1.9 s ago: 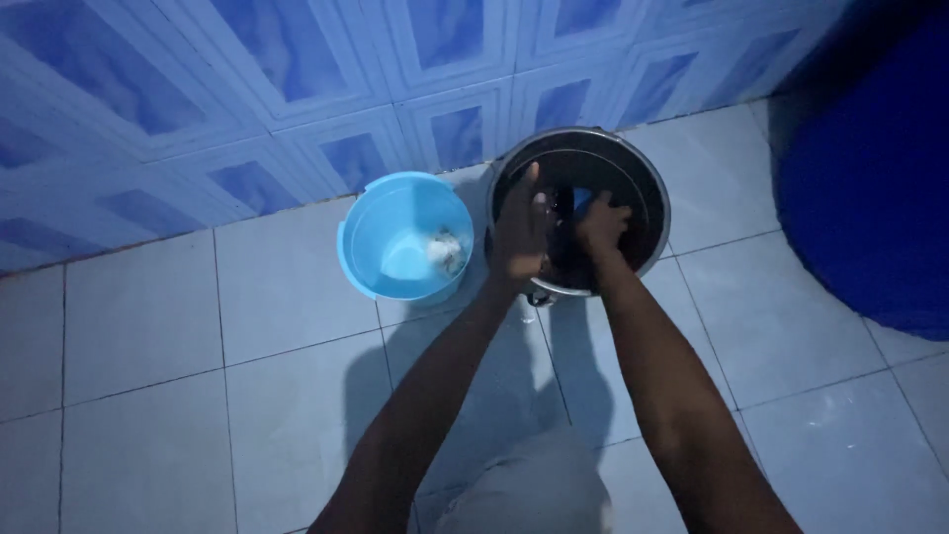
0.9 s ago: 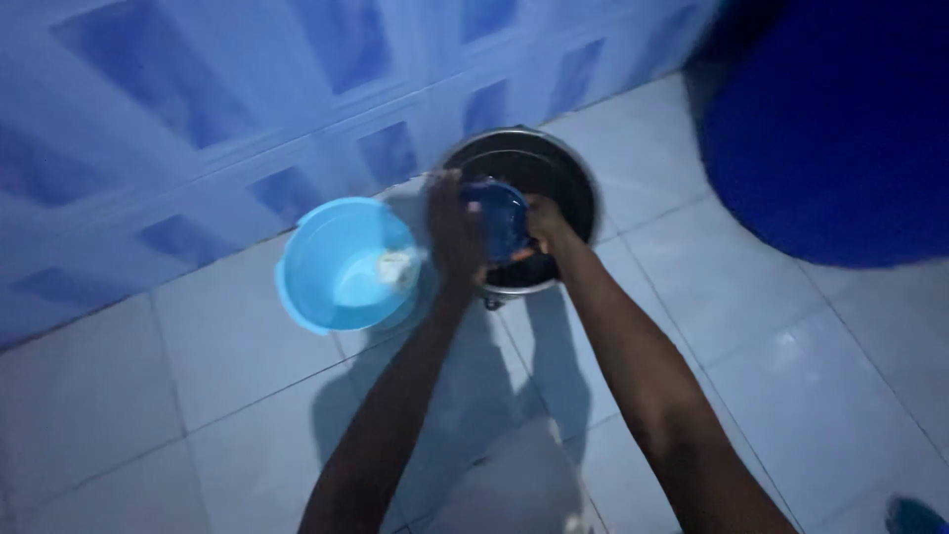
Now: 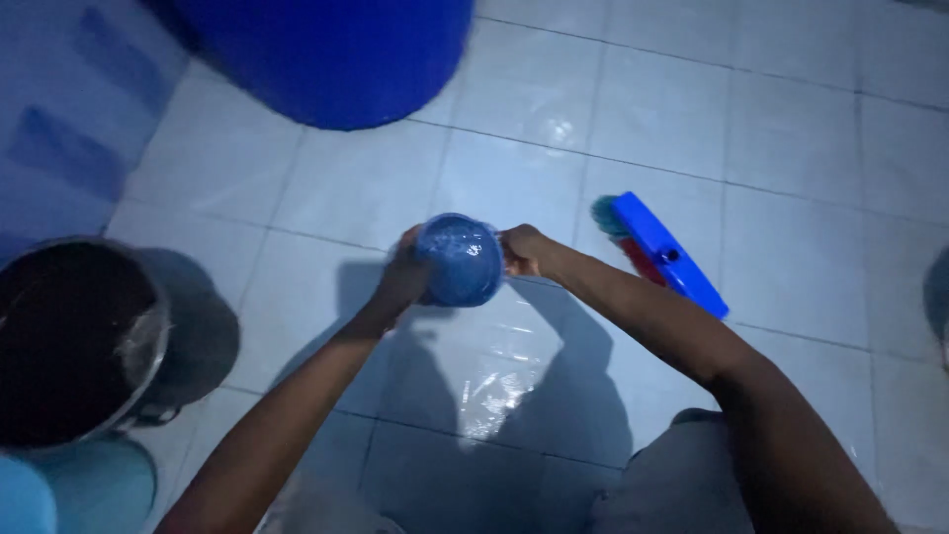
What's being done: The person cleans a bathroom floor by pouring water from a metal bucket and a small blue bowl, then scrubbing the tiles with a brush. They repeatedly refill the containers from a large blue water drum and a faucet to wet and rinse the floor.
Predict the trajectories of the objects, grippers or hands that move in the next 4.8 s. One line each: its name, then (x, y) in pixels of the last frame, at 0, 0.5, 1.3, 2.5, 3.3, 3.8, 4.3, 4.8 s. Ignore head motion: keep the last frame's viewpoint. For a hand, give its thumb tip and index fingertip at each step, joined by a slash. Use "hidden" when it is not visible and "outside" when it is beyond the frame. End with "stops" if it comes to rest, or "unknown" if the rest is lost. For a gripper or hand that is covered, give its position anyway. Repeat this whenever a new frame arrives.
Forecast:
small blue bowl: (458, 260) (545, 226) (576, 253) (565, 231) (420, 196) (419, 131) (428, 132) (483, 83)
blue scrub brush head: (663, 257) (663, 257) (632, 300) (746, 272) (750, 256) (505, 215) (497, 156) (494, 139)
left hand: (437, 262)/(426, 227) (521, 240)/(513, 209) (563, 238)/(542, 210) (543, 226)/(533, 207) (400, 199)/(387, 181) (416, 119)/(400, 101) (405, 105)/(415, 106) (449, 85)/(473, 99)
right hand: (493, 233)/(490, 249) (622, 244)/(635, 211) (587, 293)/(605, 273) (713, 283)/(750, 249) (729, 270)/(773, 233) (504, 235)/(497, 222) (490, 181)/(513, 152) (480, 159)/(497, 142)

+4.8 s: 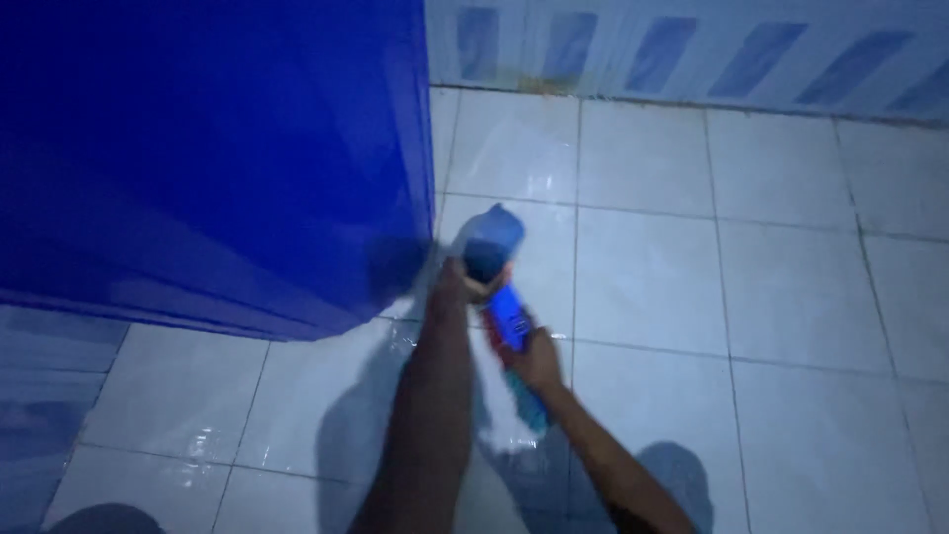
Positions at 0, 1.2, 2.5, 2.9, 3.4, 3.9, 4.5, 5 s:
small blue bowl: (491, 243) (450, 317) (458, 304) (428, 320) (435, 333) (488, 321) (519, 368) (632, 333)
blue scrub brush head: (517, 338) (612, 260) (502, 246) (461, 190) (680, 212) (664, 401) (825, 353) (694, 500)
left hand: (454, 250)/(480, 258) (441, 335)/(404, 321) (440, 318)/(401, 299) (408, 337)/(367, 323) (425, 357)/(383, 332) (476, 339)/(450, 312) (506, 372)/(485, 339) (618, 342)/(598, 303)
right hand: (498, 338)/(514, 312) (597, 266)/(631, 241) (494, 244)/(506, 215) (451, 199)/(461, 179) (657, 210)/(690, 195) (691, 360)/(643, 362) (795, 364)/(839, 335) (695, 507)/(687, 472)

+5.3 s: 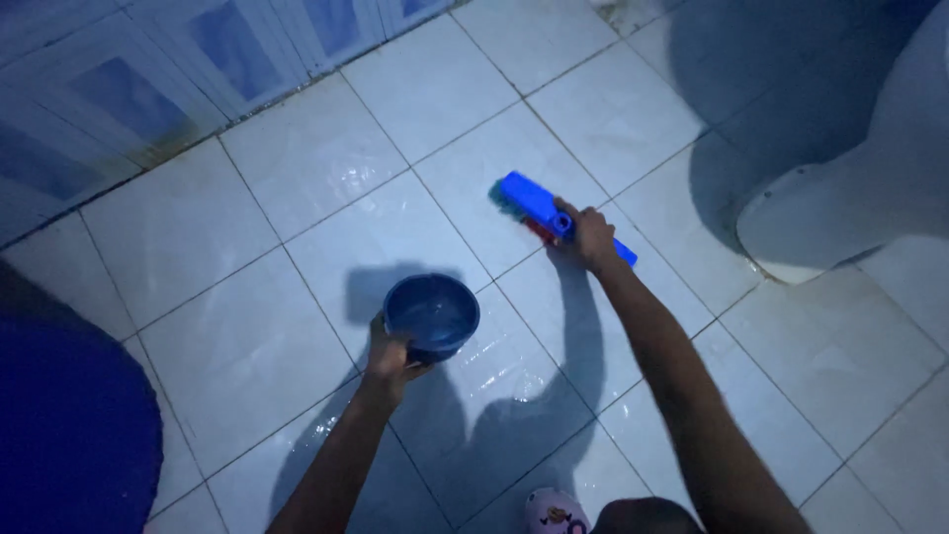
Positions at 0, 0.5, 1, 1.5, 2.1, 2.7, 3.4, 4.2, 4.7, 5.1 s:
small blue bowl: (432, 316) (444, 315) (541, 304) (560, 311) (503, 295) (434, 304) (337, 321) (312, 349) outside hidden
blue scrub brush head: (560, 223) (586, 313) (826, 391) (721, 316) (666, 239) (595, 211) (461, 267) (345, 160) stops
left hand: (413, 333)/(389, 309) (432, 330)/(403, 305) (527, 306)/(502, 282) (543, 322)/(516, 291) (490, 304)/(462, 280) (422, 317)/(393, 298) (327, 345)/(293, 326) (300, 412)/(233, 367) outside unknown
right hand: (554, 252)/(554, 207) (586, 334)/(583, 290) (798, 378)/(855, 381) (712, 304)/(762, 304) (651, 246)/(680, 219) (596, 228)/(594, 184) (467, 286)/(456, 231) (345, 397)/(359, 313) unknown

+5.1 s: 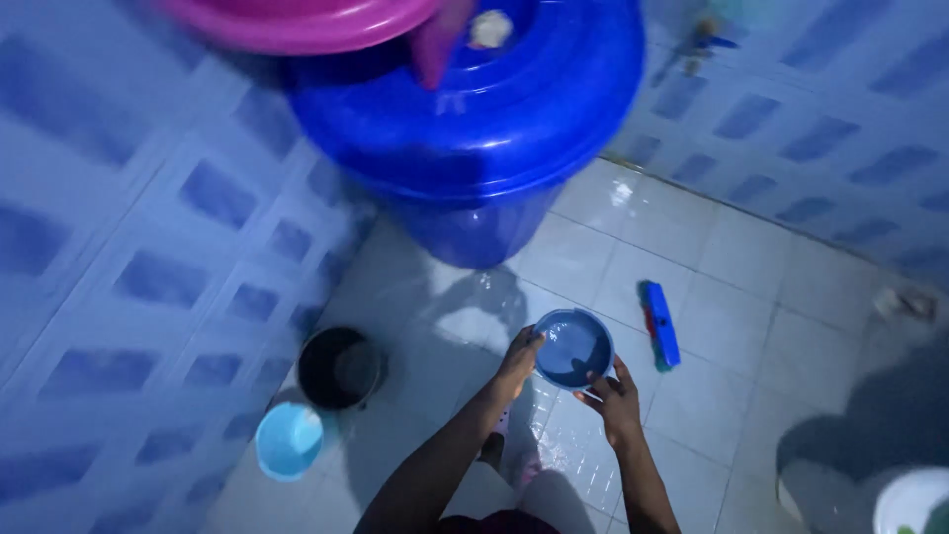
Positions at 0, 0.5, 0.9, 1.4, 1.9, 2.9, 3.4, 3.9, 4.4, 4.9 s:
small blue bowl: (572, 349) (539, 344) (487, 360) (427, 349) (407, 333) (427, 338) (453, 358) (516, 336) (549, 337) (567, 272)
dark metal bucket: (340, 369) (340, 369) (340, 369) (340, 369) (352, 340) (363, 338) (403, 357) (537, 355) (583, 292) (549, 238)
left hand: (542, 337)/(542, 328) (460, 362)/(469, 355) (385, 395)/(394, 387) (352, 354)/(366, 348) (361, 336)/(354, 341) (390, 353)/(385, 356) (415, 375)/(405, 369) (503, 360)/(493, 354) (534, 326)/(525, 316) (512, 287)/(506, 278)
right hand: (590, 375)/(606, 352) (564, 367)/(571, 335) (516, 377)/(517, 344) (444, 359)/(450, 334) (421, 346)/(430, 326) (441, 354)/(453, 333) (462, 373)/(477, 339) (524, 352)/(522, 324) (572, 349)/(572, 328) (587, 287)/(594, 269)

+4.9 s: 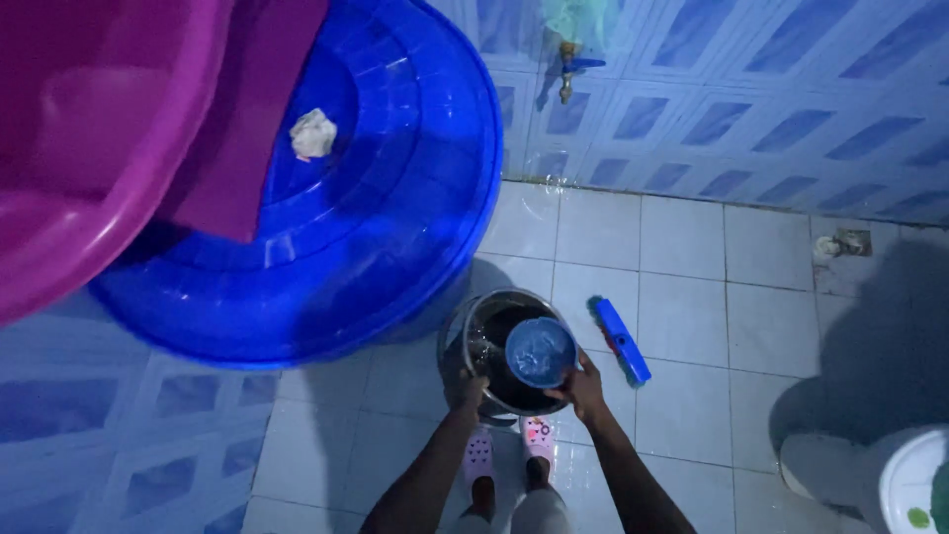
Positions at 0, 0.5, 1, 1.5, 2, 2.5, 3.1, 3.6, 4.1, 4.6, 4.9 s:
small blue bowl: (540, 353) (524, 241) (566, 341) (547, 360) (562, 352) (520, 326) (643, 245) (565, 347) (591, 378) (579, 411) (621, 425)
dark metal bucket: (512, 353) (493, 352) (504, 356) (554, 368) (588, 356) (514, 332) (506, 339) (564, 345) (634, 399) (680, 418) (651, 399)
left hand: (488, 377)/(479, 366) (469, 374)/(451, 371) (479, 383)/(467, 374) (510, 387)/(503, 366) (542, 372)/(534, 359) (484, 353)/(468, 348) (464, 371)/(452, 366) (519, 361)/(516, 359) (572, 404)/(568, 395) (607, 408)/(604, 399) (592, 394)/(590, 390)
right hand: (564, 366)/(567, 342) (539, 243)/(536, 244) (585, 359)/(603, 338) (560, 363)/(560, 341) (568, 362)/(573, 341) (529, 339)/(532, 326) (646, 254)/(652, 255) (575, 365)/(595, 345) (587, 396)/(586, 367) (578, 425)/(587, 413) (617, 449)/(637, 438)

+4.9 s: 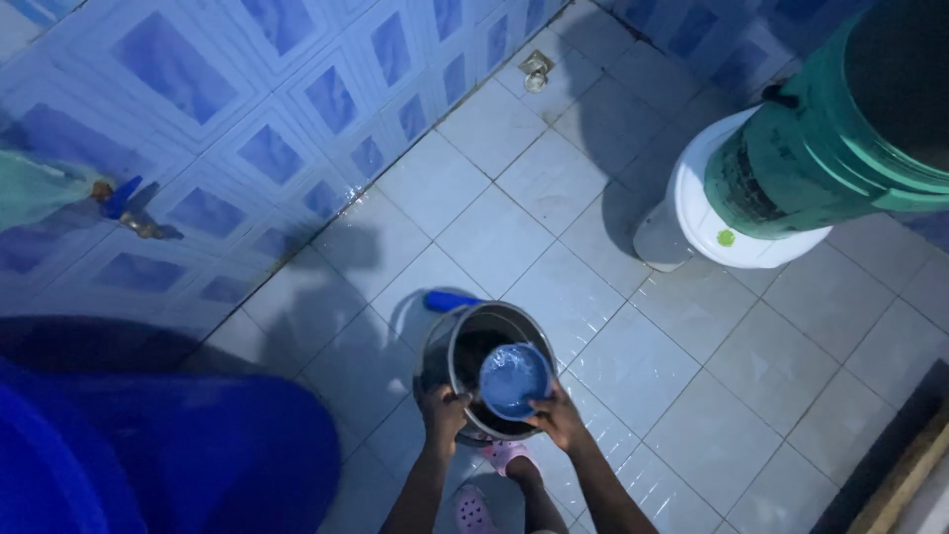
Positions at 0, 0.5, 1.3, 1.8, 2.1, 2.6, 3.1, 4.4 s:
small blue bowl: (515, 381) (601, 359) (509, 363) (493, 375) (510, 363) (519, 389) (635, 350) (479, 348)
dark metal bucket: (489, 371) (459, 384) (476, 376) (514, 389) (528, 382) (523, 376) (480, 380) (489, 377)
left hand: (469, 394)/(466, 392) (446, 401)/(440, 408) (469, 403)/(458, 404) (490, 417)/(477, 419) (492, 401)/(481, 398) (497, 396)/(487, 392) (463, 400)/(453, 399) (462, 396)/(451, 390)
right hand: (529, 404)/(535, 371) (614, 350)/(628, 357) (533, 379)/(545, 355) (503, 390)/(480, 371) (518, 391)/(508, 349) (534, 412)/(546, 379) (655, 339)/(650, 348) (482, 375)/(465, 351)

